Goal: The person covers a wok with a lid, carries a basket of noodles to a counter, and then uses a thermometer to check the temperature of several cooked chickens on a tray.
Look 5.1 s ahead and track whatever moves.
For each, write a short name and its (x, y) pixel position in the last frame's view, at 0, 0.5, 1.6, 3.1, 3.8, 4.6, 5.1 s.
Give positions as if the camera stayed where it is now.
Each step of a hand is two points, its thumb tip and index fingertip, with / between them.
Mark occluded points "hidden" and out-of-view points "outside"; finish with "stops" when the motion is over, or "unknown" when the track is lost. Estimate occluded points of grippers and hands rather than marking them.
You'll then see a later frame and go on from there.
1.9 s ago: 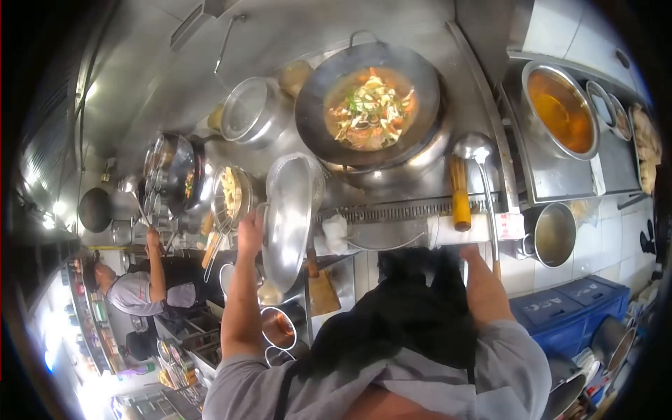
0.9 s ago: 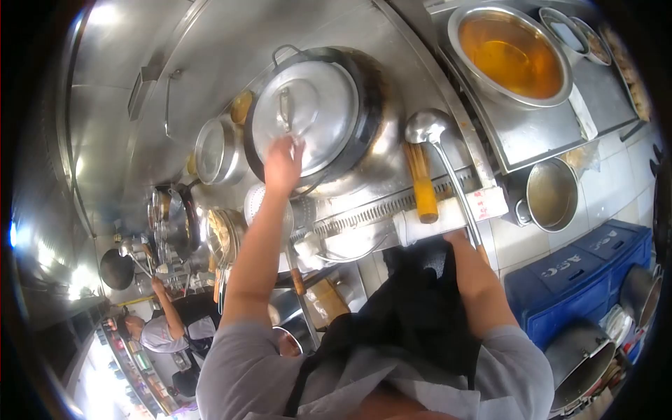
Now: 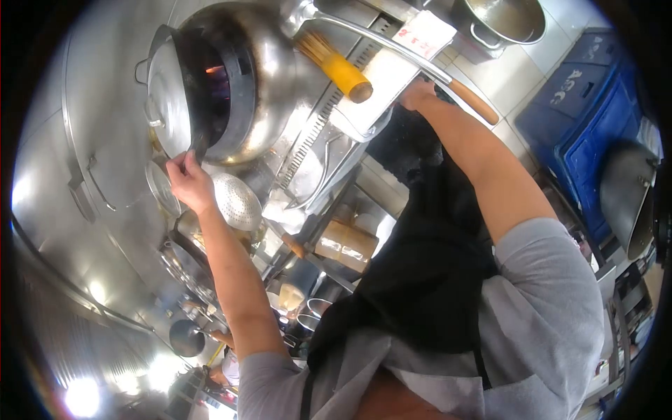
left hand: (189, 151)/(187, 156) (191, 151)/(187, 156) (189, 151)/(185, 157) (189, 153)/(185, 158) (191, 153)/(187, 159) (201, 149)/(197, 154) (218, 142)/(215, 145)
right hand: (397, 97)/(401, 84) (399, 97)/(400, 85) (406, 94)/(404, 87) (407, 94)/(406, 88) (408, 94)/(407, 89) (407, 93)/(405, 89) (456, 147)/(446, 133)

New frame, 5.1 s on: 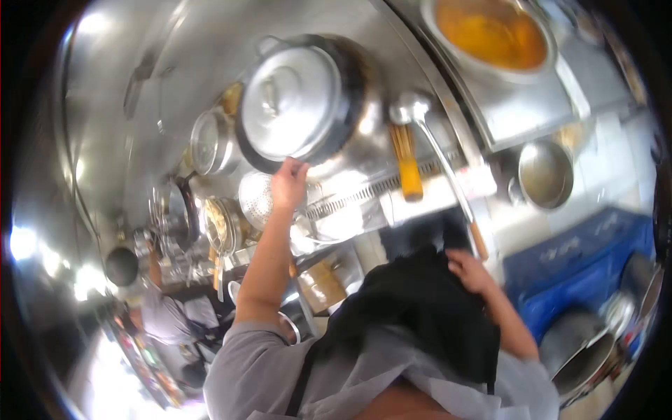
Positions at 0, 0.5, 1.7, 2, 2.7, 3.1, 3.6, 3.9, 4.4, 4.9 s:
round metal wok lid: (290, 103) (284, 104) (272, 111) (274, 113) (274, 113) (274, 113) (191, 93) (115, 150) (247, 97) (283, 104)
left hand: (302, 164)/(298, 164) (264, 82)/(255, 86) (267, 85)/(264, 85) (262, 110)/(260, 107) (305, 166)/(301, 164) (251, 96)/(242, 92) (154, 83)/(157, 86) (62, 133)/(66, 126) (219, 75)/(219, 75) (268, 84)/(269, 80)
right hand: (451, 265)/(449, 253) (472, 264)/(474, 257) (496, 305)/(498, 299) (504, 309)/(503, 305) (519, 234)/(519, 229) (509, 281)/(510, 273) (520, 300)/(521, 295) (524, 281)/(523, 276) (506, 287)/(508, 283) (481, 325)/(482, 322)

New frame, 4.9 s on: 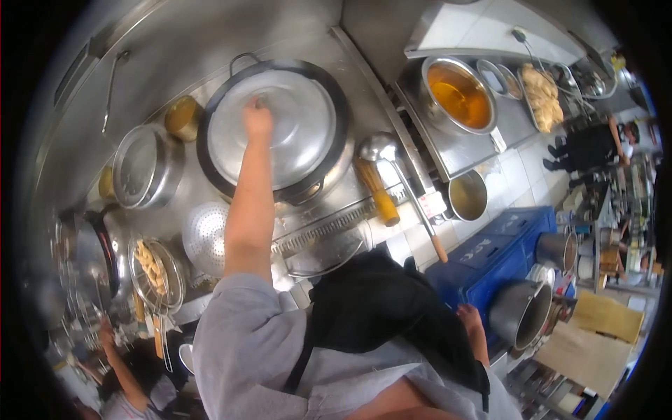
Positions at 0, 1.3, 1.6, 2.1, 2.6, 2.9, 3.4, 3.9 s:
left hand: (262, 102)/(259, 98) (346, 334)/(341, 331) (387, 322)/(381, 321) (465, 295)/(460, 280) (451, 321)/(455, 308) (390, 338)/(385, 326) (432, 304)/(432, 290) (427, 239)/(425, 223)
right hand: (460, 306)/(458, 305) (459, 325)/(456, 322) (452, 328)/(450, 327) (480, 301)/(478, 293) (460, 313)/(461, 298) (483, 317)/(480, 310) (524, 308)/(518, 309) (598, 348)/(591, 332)

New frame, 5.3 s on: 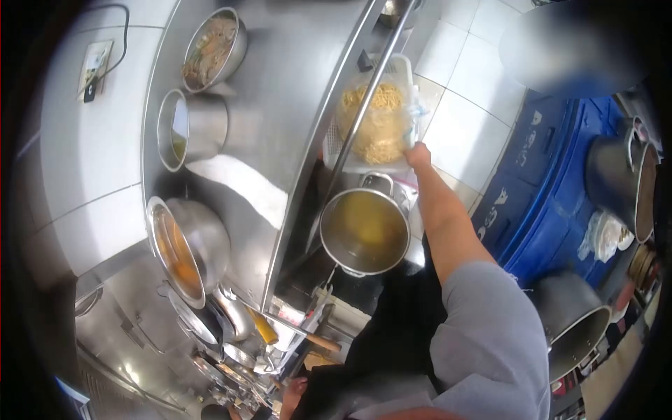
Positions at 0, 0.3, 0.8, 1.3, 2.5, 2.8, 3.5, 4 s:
white plastic basket of bagged noodles: (373, 118) (387, 122) (505, 164) (395, 345) outside outside outside outside
left hand: (303, 384)/(303, 378) (299, 385)/(300, 379) (304, 372)/(308, 366) (273, 402)/(260, 373) outside outside outside outside
right hand: (401, 150)/(415, 145) (430, 141)/(433, 138) (537, 204)/(540, 201) (480, 354)/(493, 341) outside outside outside outside

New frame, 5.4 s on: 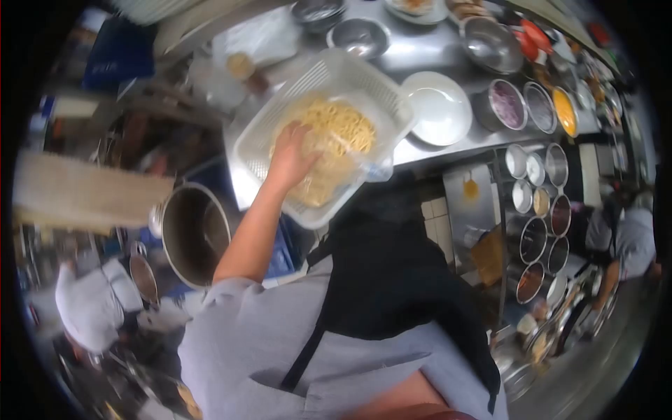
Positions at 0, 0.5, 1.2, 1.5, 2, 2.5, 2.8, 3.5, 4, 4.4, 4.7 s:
white plastic basket of bagged noodles: (323, 136) (326, 138) (310, 139) (318, 142) (399, 141) (547, 221) (537, 222) (330, 164) (263, 210) stops
left hand: (317, 153)/(310, 125) (318, 188)/(316, 170) (258, 173)/(237, 160) (271, 181)/(267, 164) (257, 167)/(254, 122) (416, 144)/(407, 84) (421, 152)/(422, 98) (253, 177)/(246, 150) (329, 125)/(337, 104) (428, 237)/(444, 239) (452, 266)/(467, 266)
right hand: (468, 290)/(468, 291) (490, 270)/(489, 271) (471, 221)/(468, 221) (404, 112)/(411, 103) (543, 205)/(549, 182) (581, 291)/(591, 277) (573, 291)/(583, 278) (411, 157)/(411, 149) (471, 236)/(474, 231) (375, 342)/(375, 342) (378, 330)/(382, 331)

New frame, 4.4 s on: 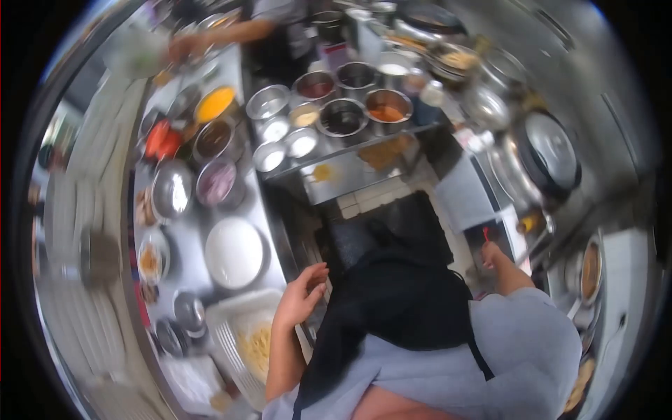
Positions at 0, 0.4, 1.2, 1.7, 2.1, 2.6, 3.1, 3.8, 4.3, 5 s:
left hand: (323, 286)/(325, 266) (349, 256)/(351, 235) (477, 173)/(475, 178) (516, 175)/(509, 188) (517, 170)/(523, 177) (616, 166)/(626, 180) (575, 409)/(578, 410) unknown
right hand: (478, 258)/(478, 258) (463, 261)/(465, 254) (472, 193)/(459, 202) (506, 200)/(500, 200) (469, 280)/(468, 280) (422, 317)/(421, 316) (406, 347)/(407, 345) (380, 352)/(382, 352) (415, 339)/(414, 339) (407, 334)/(403, 334)

